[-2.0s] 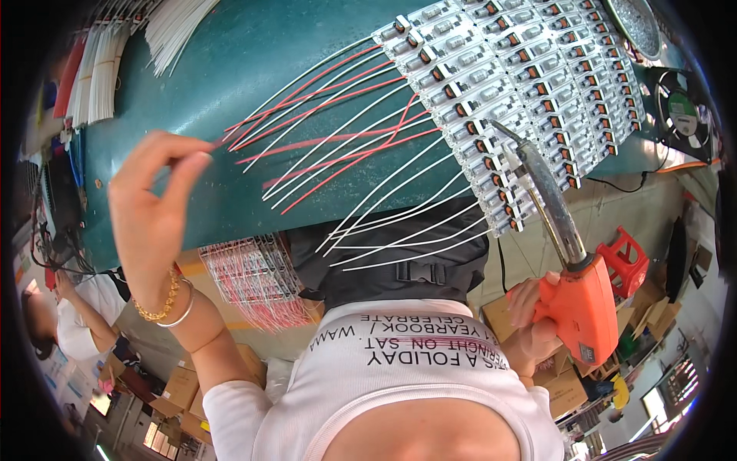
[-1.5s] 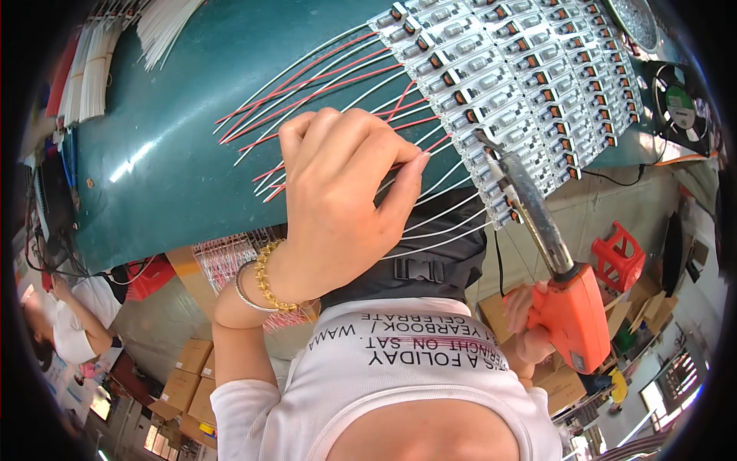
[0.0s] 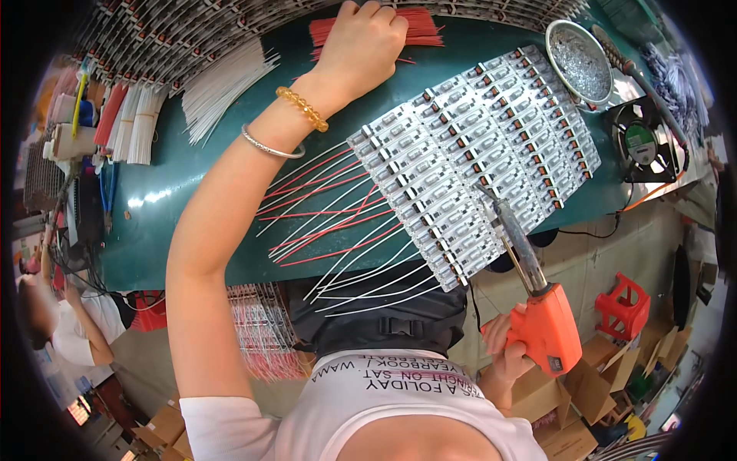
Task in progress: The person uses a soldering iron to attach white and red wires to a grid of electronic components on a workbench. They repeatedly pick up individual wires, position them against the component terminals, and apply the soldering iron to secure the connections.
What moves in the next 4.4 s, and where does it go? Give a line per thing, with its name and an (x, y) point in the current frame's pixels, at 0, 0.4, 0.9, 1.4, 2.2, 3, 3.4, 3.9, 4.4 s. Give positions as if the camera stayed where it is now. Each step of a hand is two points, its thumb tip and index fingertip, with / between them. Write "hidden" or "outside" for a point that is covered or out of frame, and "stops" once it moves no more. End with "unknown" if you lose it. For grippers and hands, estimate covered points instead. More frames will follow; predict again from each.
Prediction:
orange soldering gun: (540, 302) (551, 308) (527, 339) (530, 338) (647, 153) (531, 342) (538, 353) (538, 358) (524, 352)
small bunch of red wires: hidden (383, 95) (374, 250) (375, 249) (348, 249) (389, 263) (388, 262) (400, 273) (399, 271)
left hand: (398, 40)/(393, 34) (375, 106)/(363, 105) (374, 254)/(364, 256) (375, 252)/(364, 254) (347, 249)/(344, 250) (382, 265)/(376, 268) (380, 264)/(374, 268) (390, 273)/(386, 279) (390, 272)/(386, 278)
right hand: (515, 352)/(520, 301) (525, 358)/(523, 301) (480, 360)/(482, 357) (480, 365)/(481, 350) (633, 189)/(623, 181) (500, 392)/(499, 355) (493, 381)/(500, 353) (499, 398)/(501, 360) (486, 380)/(492, 363)

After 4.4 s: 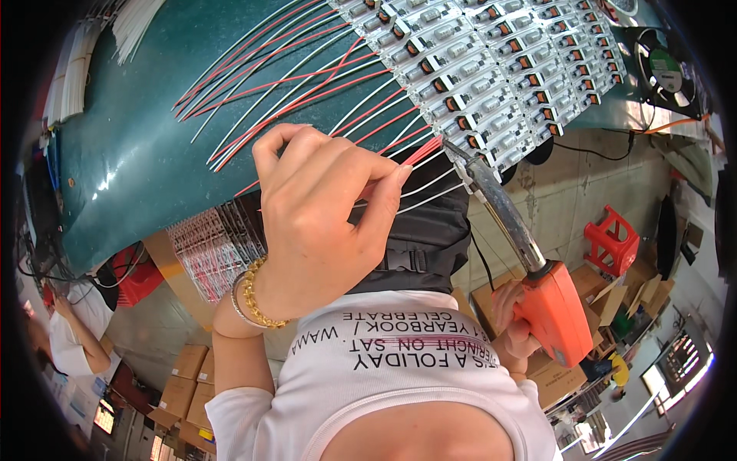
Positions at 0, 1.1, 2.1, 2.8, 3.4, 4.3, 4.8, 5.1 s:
orange soldering gun: (542, 281) (550, 299) (547, 307) (551, 311) (538, 316) (610, 191) (613, 172) (632, 137)
small bunch of red wires: (400, 168) (410, 187) hidden (421, 201) (434, 215) hidden hidden hidden
left hand: (387, 171)/(383, 179) (399, 189)/(395, 189) unknown
right hand: (502, 314)/(504, 292) (505, 340)/(513, 302) (496, 318)/(511, 318) (503, 329)/(508, 324) (514, 354)/(510, 318) (580, 252)/(585, 178) (592, 227)/(585, 157) (610, 216)/(584, 135)

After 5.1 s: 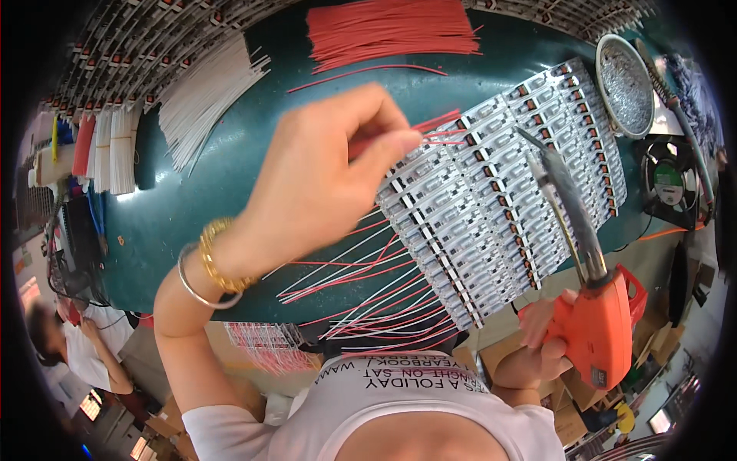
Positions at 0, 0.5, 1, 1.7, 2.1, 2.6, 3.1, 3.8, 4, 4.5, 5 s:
orange soldering gun: (597, 289) (568, 267) (568, 272) (565, 278) (555, 274) (571, 282) (551, 291) (569, 299) (558, 302) (557, 305) (566, 312)
small bunch of red wires: (397, 136) (401, 166) (404, 167) (409, 180) (408, 178) (412, 175) (416, 196) (443, 196) (433, 205) (448, 208) (464, 211)
left hand: (405, 137)/(390, 138) (415, 161)/(401, 164) (416, 160)/(402, 164) (422, 174)/(412, 180) (423, 172)/(411, 179) (420, 173)/(412, 176) (423, 188)/(415, 188) (438, 198)/(428, 205) (437, 201)/(429, 212) unknown
right hand: (553, 356)/(561, 280) (541, 335)/(541, 280) (541, 333)/(543, 285) (544, 346)/(542, 289) (534, 343)/(533, 297) (545, 349)/(542, 285) (530, 351)/(530, 306) (540, 360)/(541, 297) (537, 359)/(534, 306) (530, 365)/(524, 315) (538, 361)/(539, 306)

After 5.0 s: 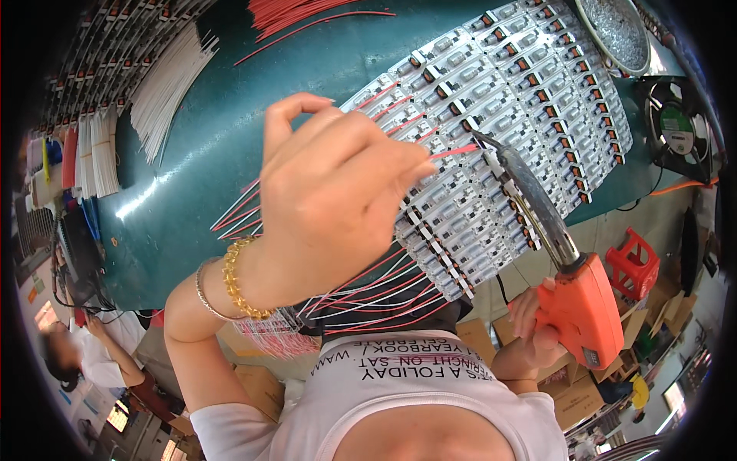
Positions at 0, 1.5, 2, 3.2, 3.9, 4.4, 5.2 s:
orange soldering gun: (573, 277) (557, 285) (566, 291) (577, 292) (573, 283) (577, 304) (561, 304)
small bunch of red wires: (428, 159) (424, 181) (426, 180) hidden hidden hidden hidden
small bunch of red wires: hidden hidden hidden hidden outside (440, 200) (435, 215)
left hand: (403, 163)/(398, 168) (414, 179)/(414, 182) (414, 179)/(414, 181) (390, 110)/(395, 98) outside (428, 200)/(424, 207) (439, 209)/(433, 221)
right hand: (543, 336)/(543, 271) (534, 342)/(520, 308) (540, 341)/(533, 296) (548, 347)/(545, 287) (547, 336)/(550, 277) (548, 359)/(545, 291) (534, 352)/(513, 333)

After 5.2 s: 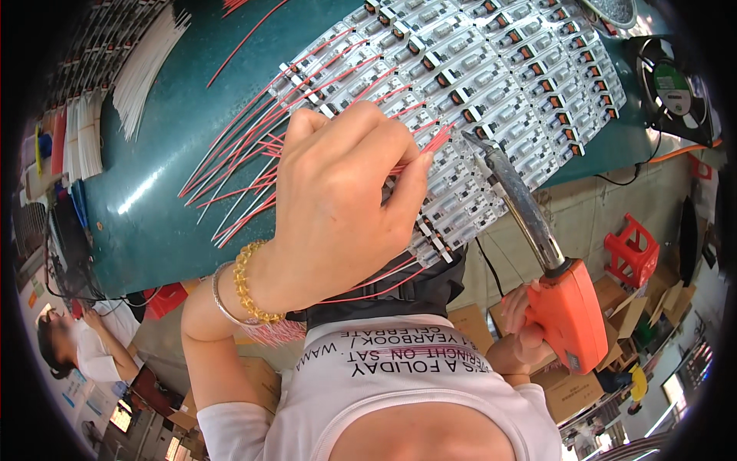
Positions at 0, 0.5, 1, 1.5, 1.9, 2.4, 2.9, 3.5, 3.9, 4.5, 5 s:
orange soldering gun: (558, 281) (572, 294) (554, 293) (548, 288) (557, 290) (555, 291) (556, 300) (556, 305) (566, 311) (545, 305) (554, 312)
small bunch of red wires: (405, 165) (426, 173) (422, 167) (428, 167) (428, 166) (429, 166) (444, 177) (446, 178) (458, 186) (453, 197) (463, 197)
left hand: (411, 159)/(401, 170) (414, 171)/(410, 175) (414, 172)/(410, 176) (417, 173)/(413, 174) (416, 171)/(412, 172) (416, 171)/(412, 172) (429, 185)/(429, 184) (429, 184)/(429, 183) (437, 190)/(435, 193) (447, 197)/(443, 209) (447, 195)/(443, 207)
right hand: (529, 333)/(506, 314) (540, 348)/(529, 287) (515, 322)/(511, 316) (518, 331)/(508, 306) (532, 344)/(508, 317) (524, 337)/(513, 308) (534, 349)/(511, 337) (526, 350)/(510, 330) (536, 365)/(528, 303) (517, 339)/(508, 336) (528, 344)/(508, 344)

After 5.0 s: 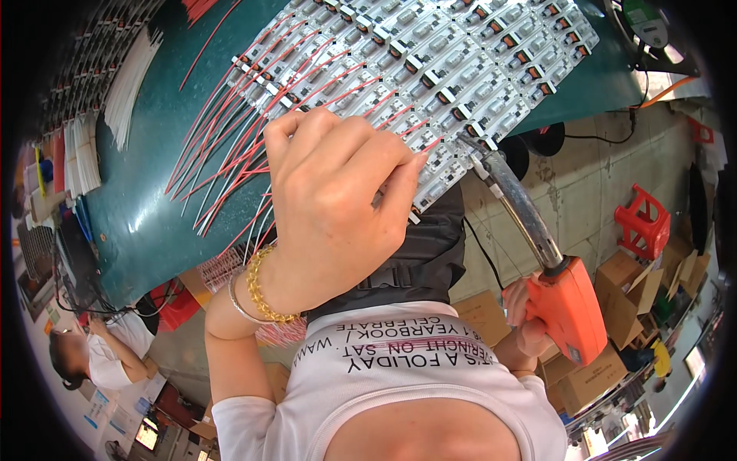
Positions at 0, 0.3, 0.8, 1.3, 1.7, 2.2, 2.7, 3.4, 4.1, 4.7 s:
orange soldering gun: (558, 279) (546, 271) (561, 279) (557, 282) (561, 288) (592, 278) (664, 46) (578, 286) (552, 288) (570, 295)
small bunch of red wires: (419, 156) (411, 154) (411, 155) (432, 165) (436, 161) hidden hidden hidden hidden hidden
single red wire: (214, 30) (214, 30) (214, 30) (214, 30) (214, 30) (214, 30) outside (442, 193) (455, 173) (460, 171)
left hand: (403, 157)/(398, 168) (395, 157)/(393, 165) (394, 157)/(393, 166) (409, 172)/(410, 171) (411, 173)/(413, 175) (413, 179)/(411, 180) (254, 27)/(245, 11) (418, 187)/(422, 186) (431, 183)/(437, 180) (434, 182)/(440, 179)
right hand: (531, 317)/(514, 320) (516, 306)/(510, 307) (529, 307)/(516, 318) (531, 317)/(517, 318) (526, 328)/(518, 316) (566, 329)/(561, 258) (646, 78)/(634, 59) (553, 347)/(545, 268) (524, 316)/(516, 321) (544, 341)/(538, 285)

